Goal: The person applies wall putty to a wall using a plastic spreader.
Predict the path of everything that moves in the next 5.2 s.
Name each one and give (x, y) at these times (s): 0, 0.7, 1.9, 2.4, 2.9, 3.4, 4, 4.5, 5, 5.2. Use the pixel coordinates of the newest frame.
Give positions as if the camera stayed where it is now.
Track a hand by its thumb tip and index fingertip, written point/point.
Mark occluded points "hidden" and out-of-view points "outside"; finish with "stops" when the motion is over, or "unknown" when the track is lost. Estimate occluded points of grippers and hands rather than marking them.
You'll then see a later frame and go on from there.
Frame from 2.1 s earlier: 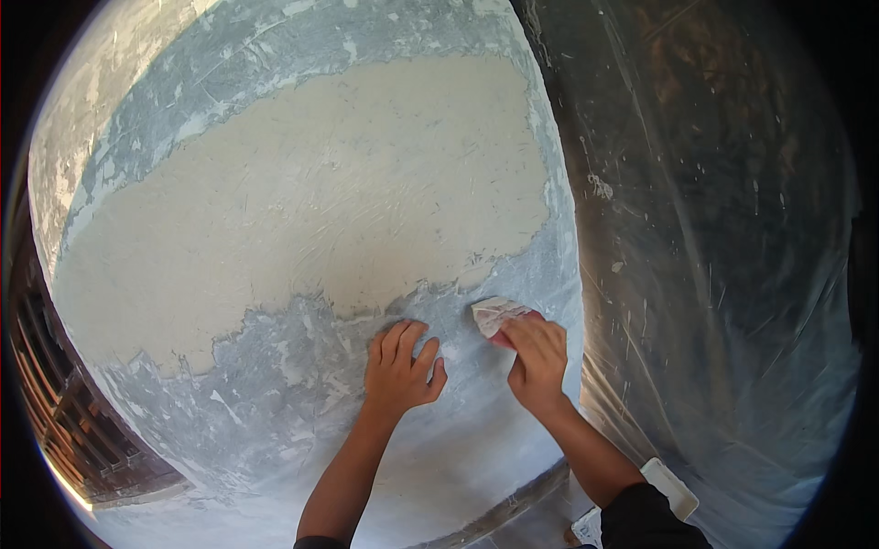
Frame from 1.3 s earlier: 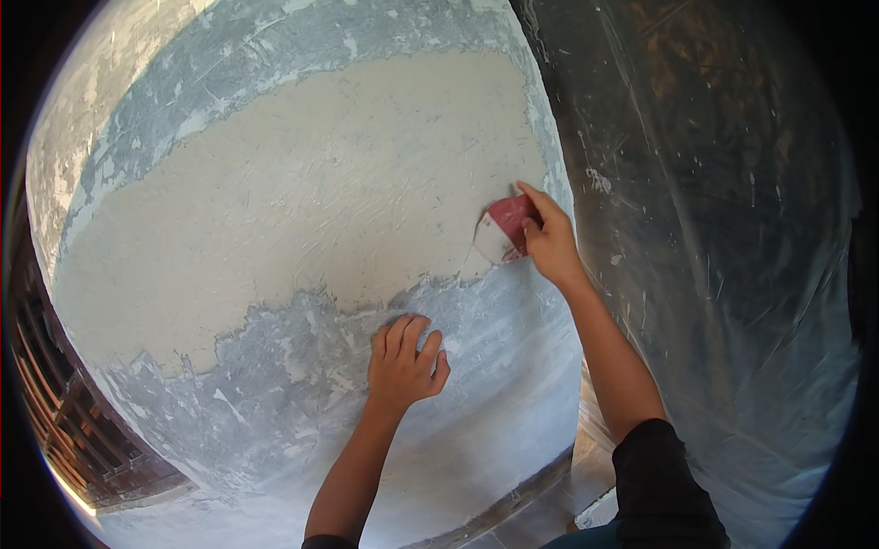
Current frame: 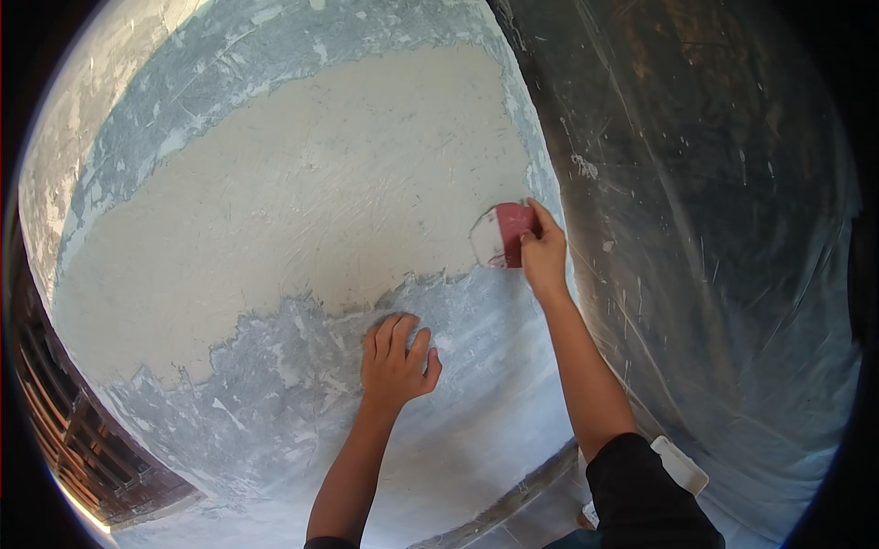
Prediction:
red plastic putty spreader: (504, 235) (521, 233) (479, 240) (488, 213) (510, 205) (480, 239) (524, 244) (506, 241) (512, 246) (522, 249)
right hand: (528, 235)/(531, 203) (530, 232)/(534, 202) (511, 232)/(507, 198) (510, 201)/(491, 174) (524, 200)/(515, 174) (507, 236)/(504, 212) (534, 245)/(536, 223) (524, 242)/(528, 217) (530, 247)/(532, 224) (534, 249)/(536, 224)

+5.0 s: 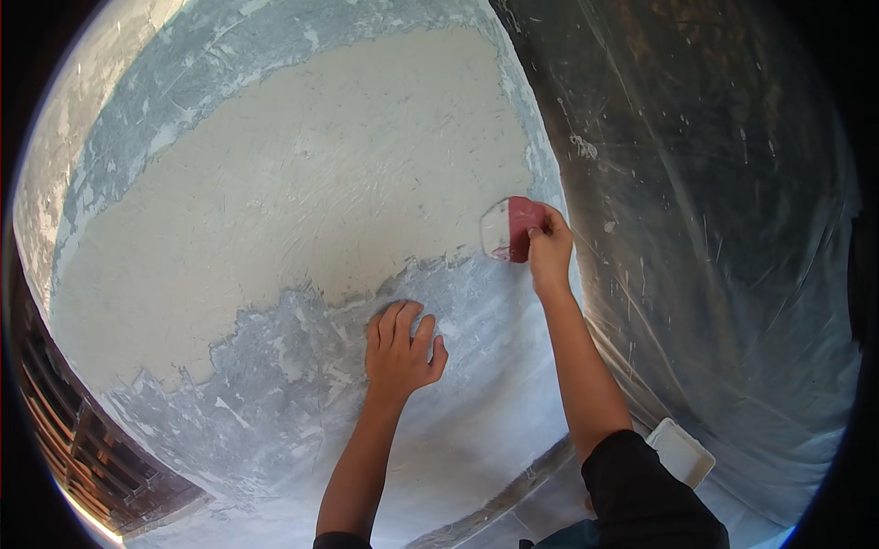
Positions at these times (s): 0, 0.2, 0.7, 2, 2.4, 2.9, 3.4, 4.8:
red plastic putty spreader: (514, 229) (524, 231) (480, 231) (512, 228) (534, 232) (511, 223) (556, 282) (683, 480)
left hand: (433, 338)/(429, 317) (434, 337)/(429, 317) (432, 338)/(429, 318) (432, 338)/(427, 319) (430, 337)/(426, 318) (429, 337)/(424, 318) (450, 350)/(449, 332) (609, 520)/(615, 505)
right hand: (532, 229)/(534, 206) (536, 231)/(538, 206) (510, 229)/(512, 205) (530, 229)/(530, 208) (543, 234)/(544, 215) (534, 223)/(536, 203) (575, 283)/(576, 271) (690, 477)/(692, 470)

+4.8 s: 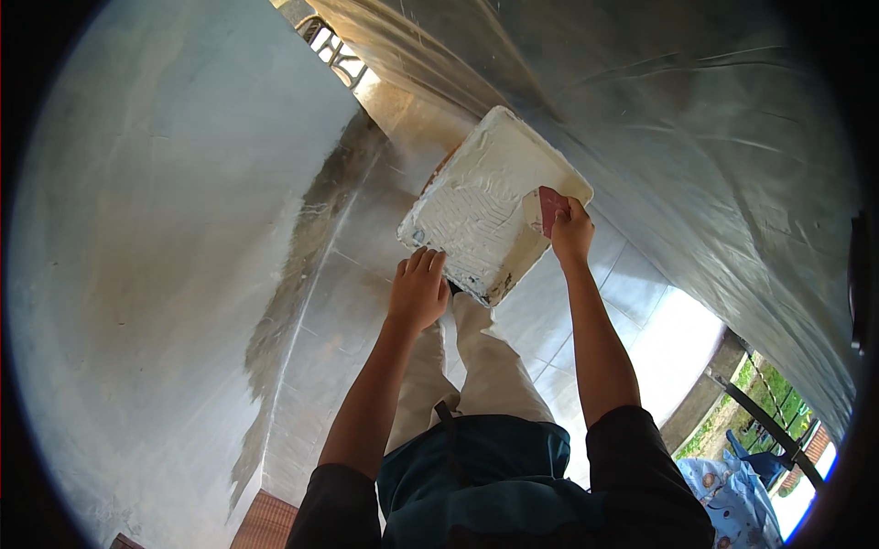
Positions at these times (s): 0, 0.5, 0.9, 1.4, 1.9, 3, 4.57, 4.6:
red plastic putty spreader: (547, 211) (541, 213) (535, 216) (521, 219) (476, 204) hidden hidden hidden
right hand: (558, 210)/(561, 198) (550, 214)/(552, 205) (549, 215)/(551, 208) (533, 216)/(537, 215) (489, 202)/(486, 189) unknown

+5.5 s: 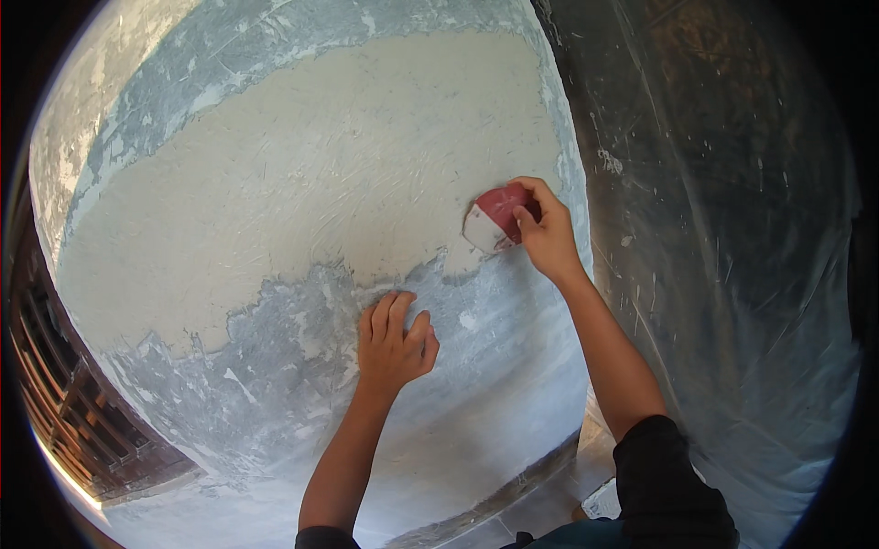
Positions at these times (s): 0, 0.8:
red plastic putty spreader: (499, 218) (519, 227)
right hand: (514, 215)/(504, 190) (534, 223)/(533, 201)

